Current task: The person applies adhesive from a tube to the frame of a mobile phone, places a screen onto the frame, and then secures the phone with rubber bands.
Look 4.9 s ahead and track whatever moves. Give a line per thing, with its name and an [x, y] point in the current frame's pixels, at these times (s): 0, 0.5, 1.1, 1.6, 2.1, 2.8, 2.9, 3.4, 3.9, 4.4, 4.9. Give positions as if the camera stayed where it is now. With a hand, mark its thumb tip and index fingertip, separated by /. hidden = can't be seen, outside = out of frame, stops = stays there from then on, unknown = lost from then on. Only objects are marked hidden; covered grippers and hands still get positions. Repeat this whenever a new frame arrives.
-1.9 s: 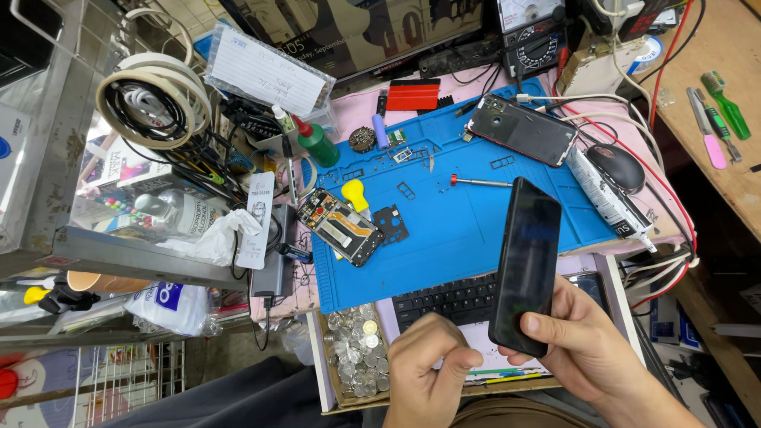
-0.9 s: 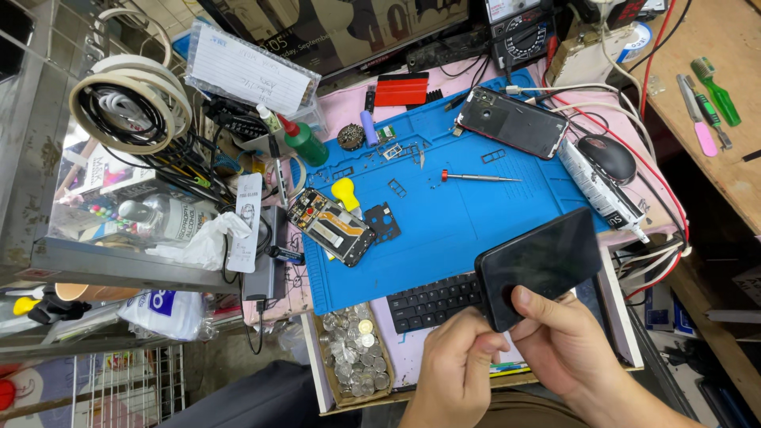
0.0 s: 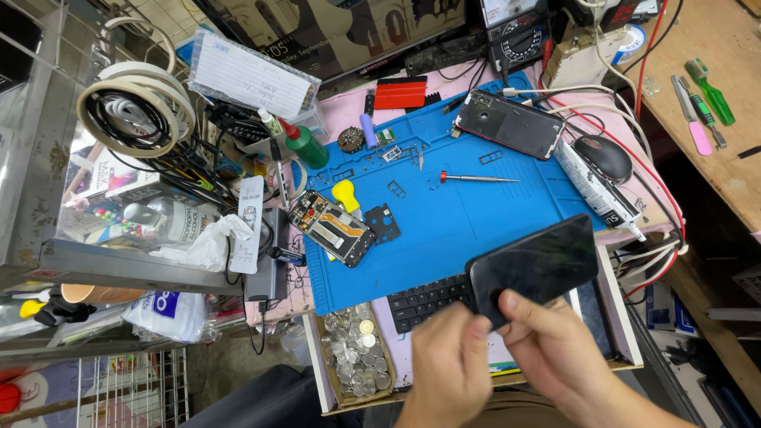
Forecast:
black smartphone: [533, 270] [529, 267] [521, 274] [518, 277] [513, 288] [526, 270] [530, 268] [519, 275] [523, 280] [529, 282] [517, 292]
left hand: [486, 323]/[477, 342] [458, 334]/[463, 344] [466, 332]/[462, 334] [492, 359]/[434, 280] [459, 303]/[450, 284] [481, 319]/[471, 337] [506, 344]/[493, 351] [453, 335]/[455, 358] [483, 328]/[478, 338] [487, 349]/[482, 358] [474, 327]/[462, 357]
right hand: [508, 296]/[506, 295] [522, 288]/[506, 273] [517, 296]/[499, 282] [505, 307]/[493, 283] [492, 319]/[479, 295] [502, 301]/[498, 288] [505, 297]/[503, 280] [508, 301]/[490, 279] [505, 312]/[497, 288] [516, 286]/[505, 271] [501, 298]/[498, 276]

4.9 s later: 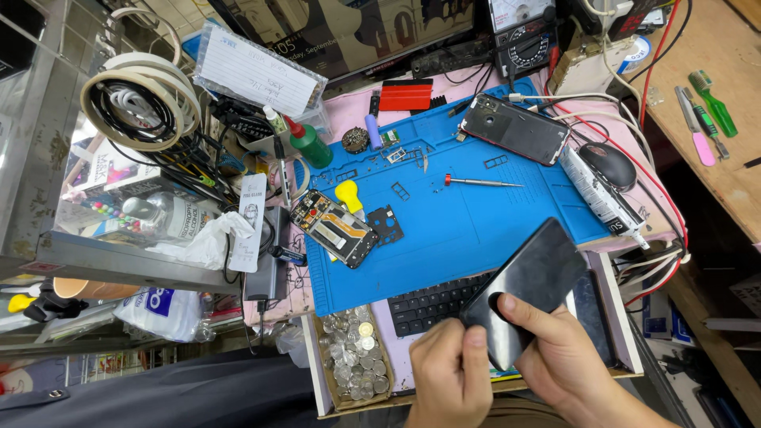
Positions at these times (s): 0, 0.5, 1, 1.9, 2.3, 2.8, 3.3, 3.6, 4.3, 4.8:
black smartphone: [523, 294] [533, 283] [541, 285] [501, 191] [490, 179] [493, 169] [490, 169] [492, 166] [503, 164] [496, 167]
left hand: [480, 327]/[466, 356] [482, 340]/[483, 354] [470, 336]/[469, 347] [448, 230]/[444, 202] outside outside outside outside outside outside
right hand: [507, 299]/[504, 277] [513, 292]/[512, 262] [511, 302]/[512, 266] [489, 195]/[478, 186] [478, 183]/[473, 174] [483, 177]/[474, 164] [479, 175]/[472, 166] [479, 172]/[472, 161] [491, 172]/[469, 147] [483, 173]/[470, 157]

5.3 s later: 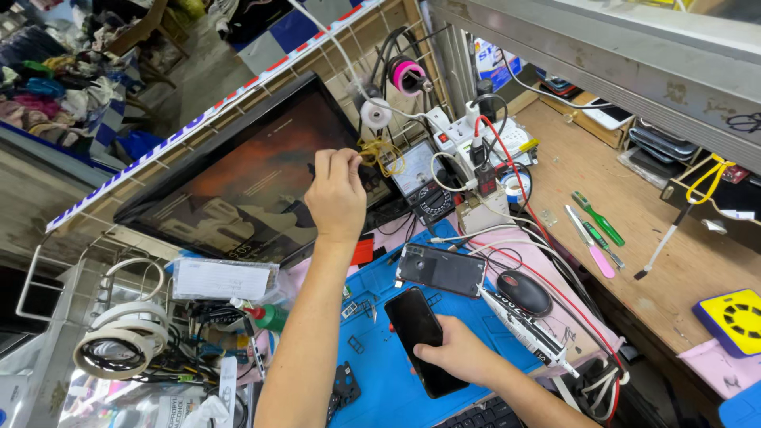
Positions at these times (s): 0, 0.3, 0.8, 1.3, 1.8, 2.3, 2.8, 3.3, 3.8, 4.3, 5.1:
black smartphone: [426, 342] [428, 342] [434, 338] [439, 352] outside [470, 378] outside outside outside [473, 424] [468, 427]
yellow rubber band: [371, 155] [368, 200] [398, 402] hidden hidden hidden outside outside outside outside outside
yellow rubber band: [371, 155] [366, 204] [389, 419] outside stops
left hand: [355, 157]/[352, 159] [348, 209]/[345, 208] [387, 394]/[384, 391] outside/[349, 394] outside/[378, 420] outside outside outside outside outside outside
right hand: [415, 352]/[403, 336] [416, 354]/[399, 332] [424, 349]/[419, 339] [429, 354]/[420, 351] outside [456, 394]/[450, 373] outside outside outside [465, 418]/[465, 383] [459, 421]/[457, 381]

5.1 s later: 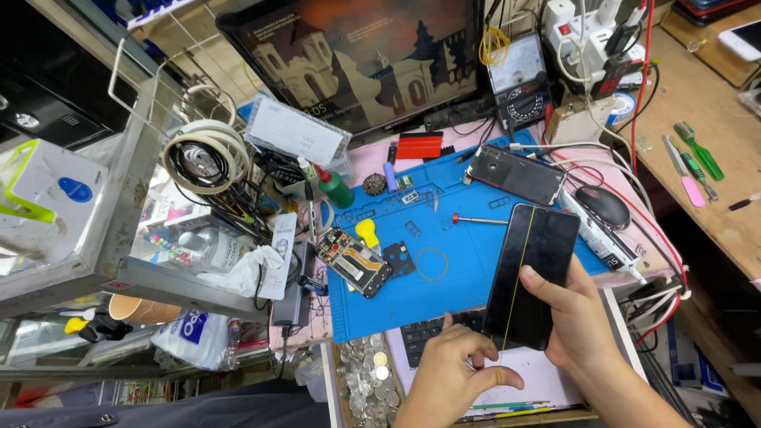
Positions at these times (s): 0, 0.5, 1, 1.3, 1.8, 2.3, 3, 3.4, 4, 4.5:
black smartphone: [530, 277] [497, 330] [506, 371] [517, 383] [499, 388] [486, 416] [510, 389] [516, 347] [517, 352] [502, 362]
yellow rubber band: [517, 277] [478, 320] [488, 374] [492, 390] [464, 395] outside [494, 399] [497, 347] [502, 358] [485, 371]
left hand: [517, 380]/[487, 359] [506, 388]/[499, 387] [499, 396]/[496, 351] [500, 415]/[480, 366] [472, 414]/[437, 342] [447, 402]/[420, 349] [458, 374]/[455, 349] [428, 277]/[424, 268] [456, 316]/[461, 309] [454, 313]/[468, 305]
right hand: [525, 268]/[527, 239] [492, 325]/[480, 311] [502, 374]/[470, 337] [514, 395]/[470, 356] [508, 423]/[463, 368] outside/[465, 399] [511, 406]/[480, 369] [506, 346]/[493, 328] [514, 351]/[496, 321] [495, 370]/[480, 347]

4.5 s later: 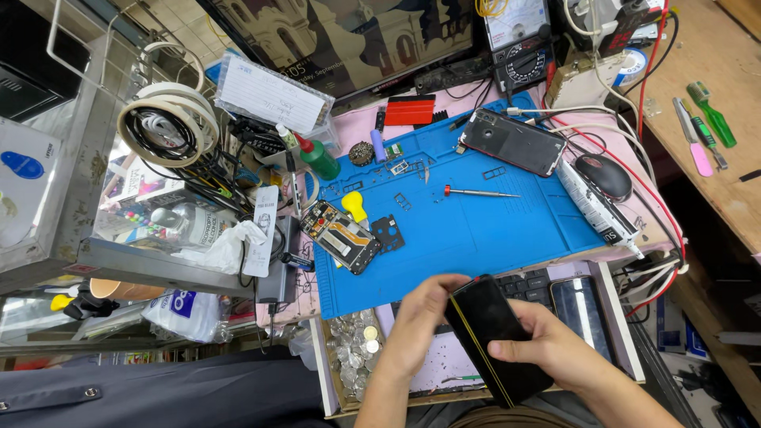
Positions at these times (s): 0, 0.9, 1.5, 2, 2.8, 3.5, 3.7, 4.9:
black smartphone: [498, 340] [460, 364] [467, 377] [462, 359] [472, 360] [391, 322] [401, 332] [438, 329]
yellow rubber band: [480, 350] [445, 388] [452, 402] [444, 381] [409, 355] [384, 337] [396, 335] [408, 320]
yellow rubber band: hidden [501, 303] [472, 328] [471, 349] [466, 352] [411, 342] [478, 368] [450, 322]
left hand: [450, 291]/[464, 283] [437, 320]/[440, 305] [460, 336]/[463, 320] [452, 335]/[456, 320] [462, 339]/[470, 320] [331, 293]/[335, 276] [340, 326]/[339, 310] [432, 331]/[405, 301]
right hand: [490, 348]/[476, 323] [523, 321]/[513, 307] [479, 346]/[479, 299] [466, 379]/[454, 313] [460, 389]/[434, 308] [489, 392]/[478, 399] [483, 318]/[474, 371] [458, 390]/[436, 300]

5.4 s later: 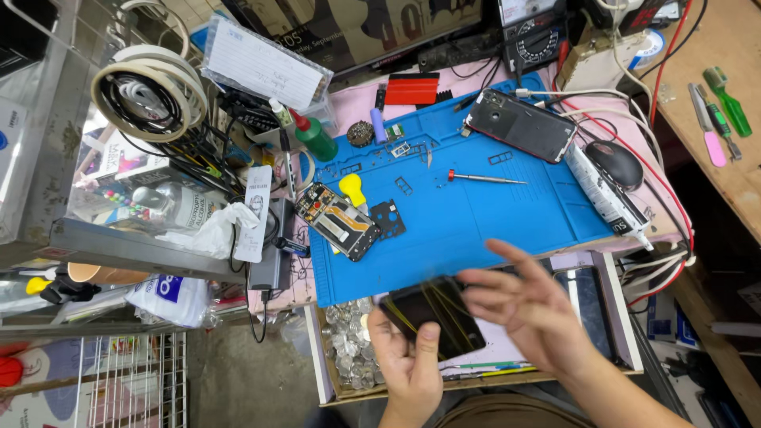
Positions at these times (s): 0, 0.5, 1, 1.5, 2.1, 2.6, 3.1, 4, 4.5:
black smartphone: [433, 319] [453, 325] [477, 372] [486, 387] [496, 392] [480, 355] [440, 335] [481, 395] [473, 382]
yellow rubber band: [404, 321] [428, 318] [454, 352] [469, 375] [478, 378] [465, 352] [461, 351] [448, 380] [440, 346]
yellow rubber band: [449, 311] [462, 325] [479, 369] [518, 352] [541, 319] [511, 343] [449, 324] [485, 380] [483, 374]
left hand: [434, 330]/[404, 301] [451, 331]/[432, 296] [471, 368]/[468, 330] [469, 401]/[486, 364] [474, 408]/[490, 365] [473, 367]/[466, 332] [456, 351]/[459, 338] [507, 421]/[509, 417] [457, 424]/[464, 398]
right hand: [513, 307]/[497, 251] [514, 316]/[495, 285] [506, 341]/[496, 329] [546, 321]/[547, 324] [535, 303]/[541, 267] [496, 308]/[516, 308] [477, 316]/[470, 313] [483, 353]/[468, 355] [506, 333]/[472, 330]

